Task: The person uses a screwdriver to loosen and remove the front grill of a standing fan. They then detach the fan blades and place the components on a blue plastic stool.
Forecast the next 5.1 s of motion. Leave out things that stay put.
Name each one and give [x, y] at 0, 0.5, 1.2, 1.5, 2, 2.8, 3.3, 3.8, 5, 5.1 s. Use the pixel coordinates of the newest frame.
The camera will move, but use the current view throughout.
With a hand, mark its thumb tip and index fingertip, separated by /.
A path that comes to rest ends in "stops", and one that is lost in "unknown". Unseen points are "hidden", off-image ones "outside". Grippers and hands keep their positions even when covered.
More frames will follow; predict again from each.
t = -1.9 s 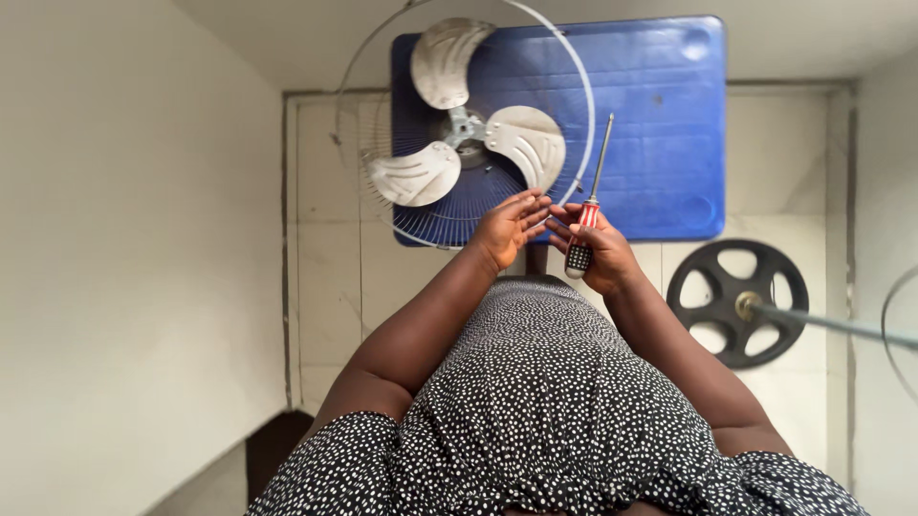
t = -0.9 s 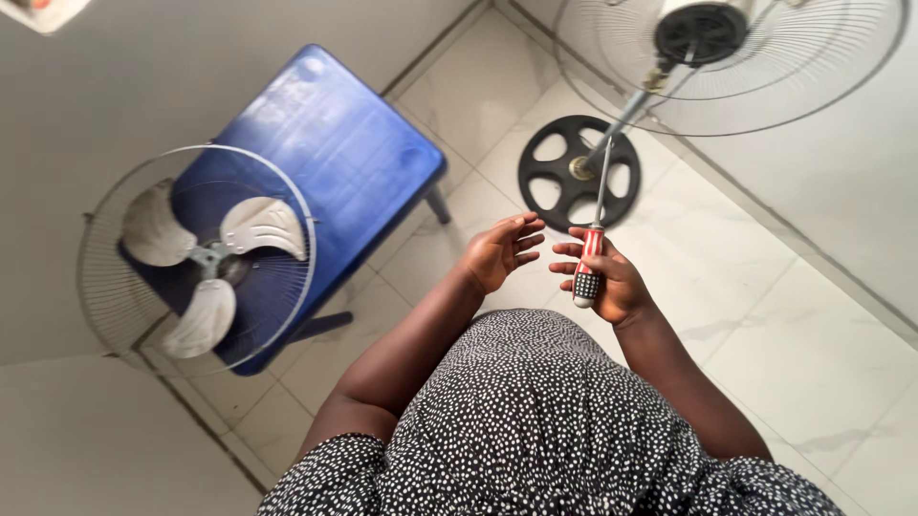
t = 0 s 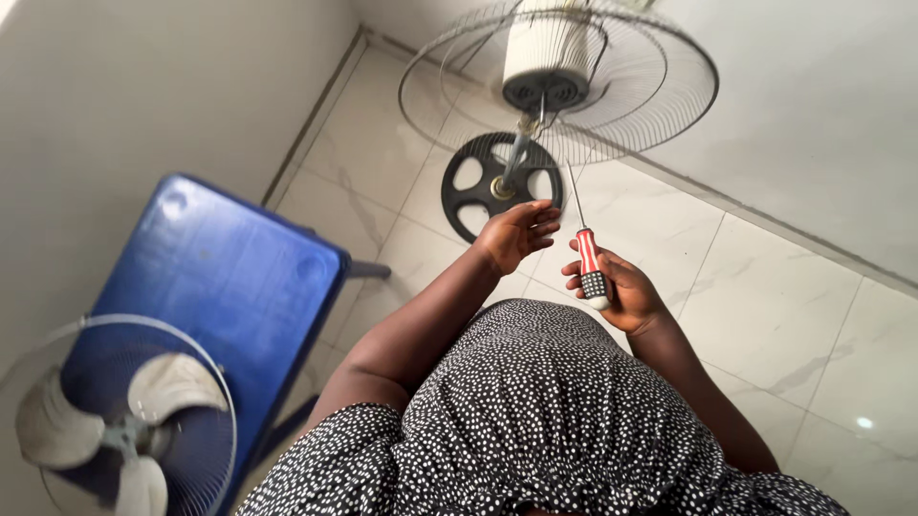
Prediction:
red-handled screwdriver: [585, 239] [604, 236] [573, 236] [572, 236] [564, 240] [556, 249] [551, 254] [549, 249] stops
left hand: [533, 203]/[550, 203] [531, 179]/[537, 177] [522, 175]/[522, 165] [534, 178]/[537, 168] [542, 185]/[537, 174] [548, 195]/[544, 181] [546, 198]/[543, 185] [558, 206]/[547, 215] [558, 208]/[546, 210] [557, 200]/[555, 210]
right hand: [605, 255]/[576, 247] [622, 249]/[600, 237] [591, 256]/[575, 235] [586, 259]/[576, 236] [568, 261]/[562, 246] [555, 277]/[557, 261] [543, 286]/[553, 263] [537, 284]/[549, 252] [533, 264]/[542, 269] [532, 258]/[537, 254]

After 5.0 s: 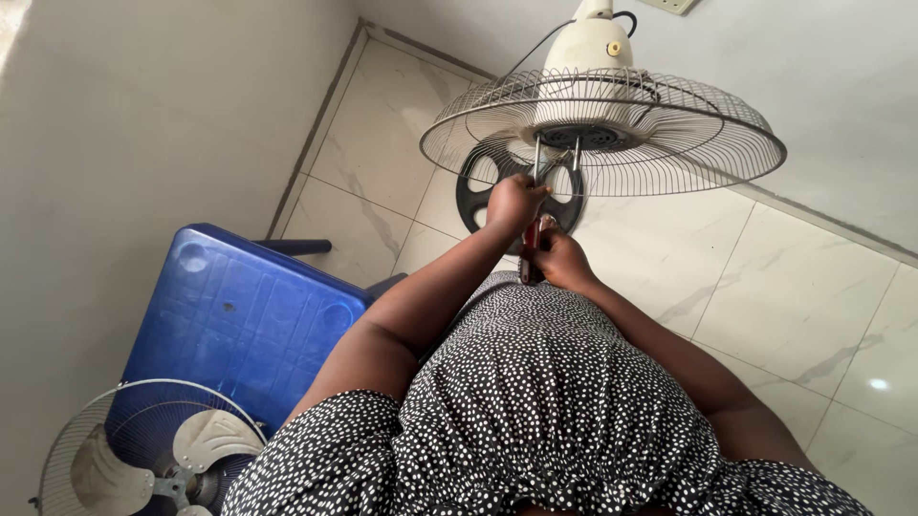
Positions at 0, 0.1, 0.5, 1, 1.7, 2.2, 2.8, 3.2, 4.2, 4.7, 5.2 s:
red-handled screwdriver: [531, 232] [532, 231] [524, 220] [521, 222] [520, 225] [516, 235] [518, 244] [512, 251] [515, 253] [520, 253] [523, 254]
left hand: [548, 190]/[536, 191] [548, 181]/[546, 191] [534, 173]/[544, 179] [530, 169]/[533, 175] [531, 173]/[530, 180] [525, 174]/[524, 174] [525, 177]/[527, 178] [518, 173]/[522, 177] stops
right hand: [521, 251]/[530, 254] [519, 246]/[525, 240] [517, 240]/[507, 238] [525, 242]/[509, 240] [515, 251]/[513, 248] [512, 261]/[514, 246] [515, 265]/[513, 253] [511, 277]/[511, 261] [523, 273]/[509, 274] [531, 268]/[513, 270] [534, 263]/[512, 265]

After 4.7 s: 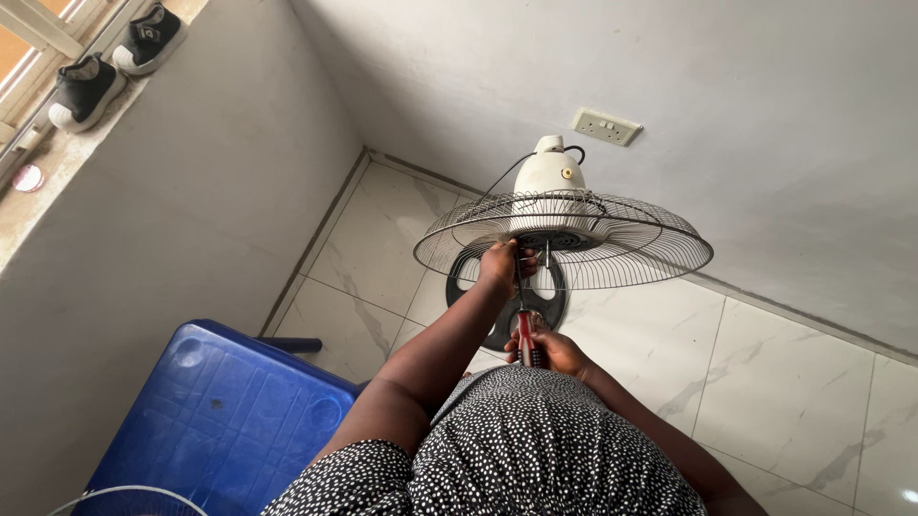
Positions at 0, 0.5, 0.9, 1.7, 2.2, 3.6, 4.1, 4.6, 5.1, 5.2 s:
red-handled screwdriver: [524, 315] [527, 316] [527, 317] [523, 314] [522, 316] [529, 320] [527, 319] [530, 316] [534, 295] [534, 297]
left hand: [511, 240]/[520, 242] [514, 239]/[520, 242] [511, 237]/[517, 240] [505, 235]/[518, 241] [501, 238]/[513, 241] [506, 240]/[516, 244] [504, 240]/[516, 244] [504, 237]/[514, 240] [499, 221]/[512, 219] [500, 222]/[511, 218]
right hand: [534, 330]/[517, 332] [537, 325]/[516, 328] [529, 326]/[516, 326] [521, 332]/[512, 330] [531, 323]/[511, 328] [535, 330]/[521, 327] [536, 328]/[518, 330] [536, 324]/[525, 320] [540, 307]/[528, 297] [540, 307]/[530, 297]

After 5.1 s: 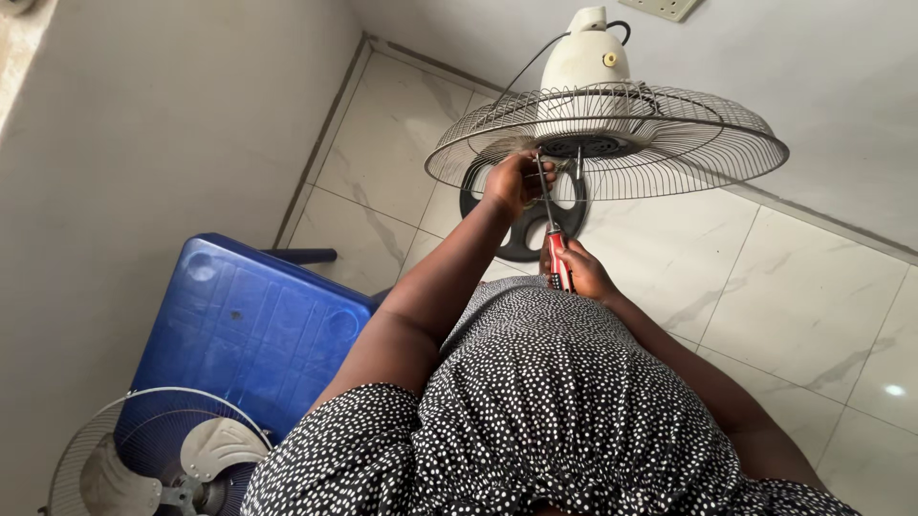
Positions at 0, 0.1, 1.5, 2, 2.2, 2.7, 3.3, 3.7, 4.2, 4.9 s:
red-handled screwdriver: [555, 235] [555, 237] [551, 228] [543, 232] [542, 235] [535, 236] [529, 235] [528, 235] [529, 238] [539, 244]
left hand: [523, 155]/[537, 153] [524, 156]/[536, 152] [543, 148]/[541, 153] [539, 151]/[541, 153] [539, 153]/[542, 159] [533, 152]/[537, 158] [524, 154]/[530, 157] [520, 156]/[528, 158] [516, 159]/[529, 162] [520, 168]/[533, 167]
right hand: [561, 247]/[548, 238] [561, 248]/[549, 238] [548, 238]/[542, 237] [544, 250]/[540, 237] [537, 256]/[543, 238] [540, 249]/[530, 247] [534, 255]/[525, 250] [540, 252]/[523, 250] [545, 250]/[522, 255] [529, 267]/[521, 264]

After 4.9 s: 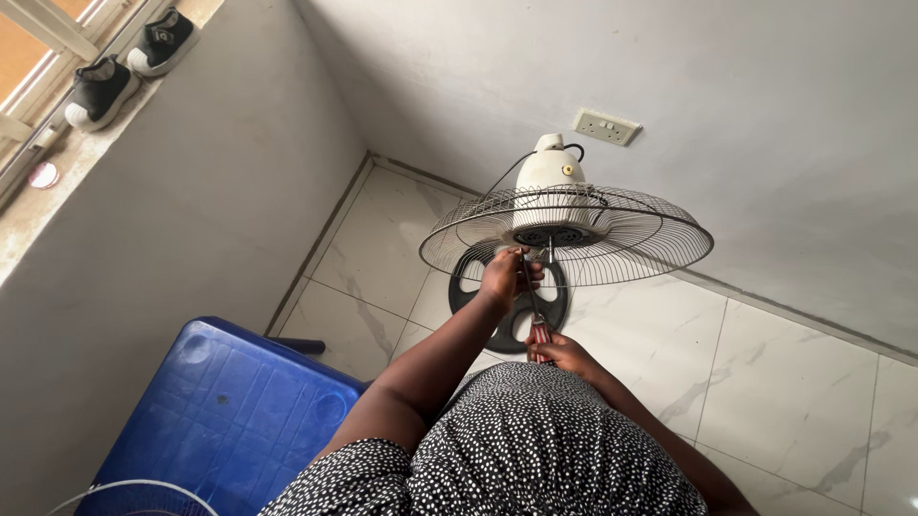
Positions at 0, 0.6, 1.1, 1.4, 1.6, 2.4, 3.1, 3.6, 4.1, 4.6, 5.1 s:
red-handled screwdriver: [538, 321] [513, 353] [474, 386] [471, 392] [482, 398] [379, 411] [198, 432] [191, 434] [197, 436] [248, 411] [407, 414]
left hand: [514, 251]/[526, 250] [475, 296]/[484, 295] [432, 334]/[443, 330] [427, 338]/[436, 332] [434, 346]/[443, 343] [295, 394]/[311, 384] [166, 424]/[165, 419] [176, 418]/[191, 413] [174, 420]/[189, 411] [186, 386]/[198, 377] [345, 375]/[359, 368]
right hand: [530, 343]/[522, 340] [514, 377]/[515, 367] [476, 416]/[480, 401] [477, 422]/[483, 409] [487, 424]/[495, 414] [400, 429]/[407, 415] [210, 454]/[224, 431] [200, 454]/[214, 430] [205, 458]/[217, 432] [252, 442]/[267, 419] [404, 447]/[416, 425]

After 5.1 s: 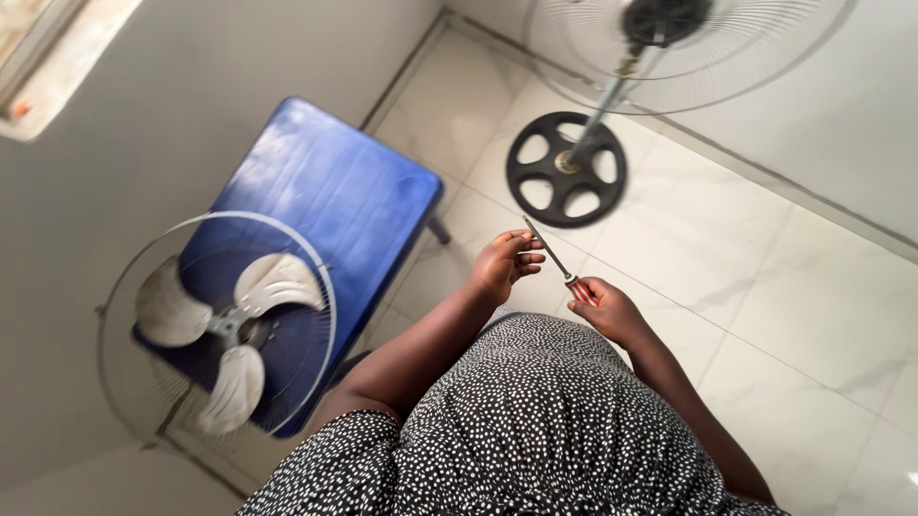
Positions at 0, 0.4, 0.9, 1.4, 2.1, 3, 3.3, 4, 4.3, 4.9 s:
red-handled screwdriver: [569, 280] [660, 291] [709, 248] [743, 206] [759, 193] [757, 197] [748, 194] [717, 162] stops
left hand: [527, 236]/[532, 234] [630, 234]/[631, 237] [686, 190]/[688, 198] [722, 160]/[722, 166] [729, 145]/[727, 152] [724, 146]/[724, 153] [718, 140]/[716, 147] [692, 123]/[692, 110] [696, 126]/[698, 116] [701, 133]/[699, 128]
right hand: [570, 304]/[573, 292] [658, 317]/[657, 310] [710, 272]/[708, 266] [750, 228]/[744, 224] [765, 210]/[761, 210] [762, 216]/[756, 215] [758, 214]/[746, 212] [714, 178]/[709, 182] stops

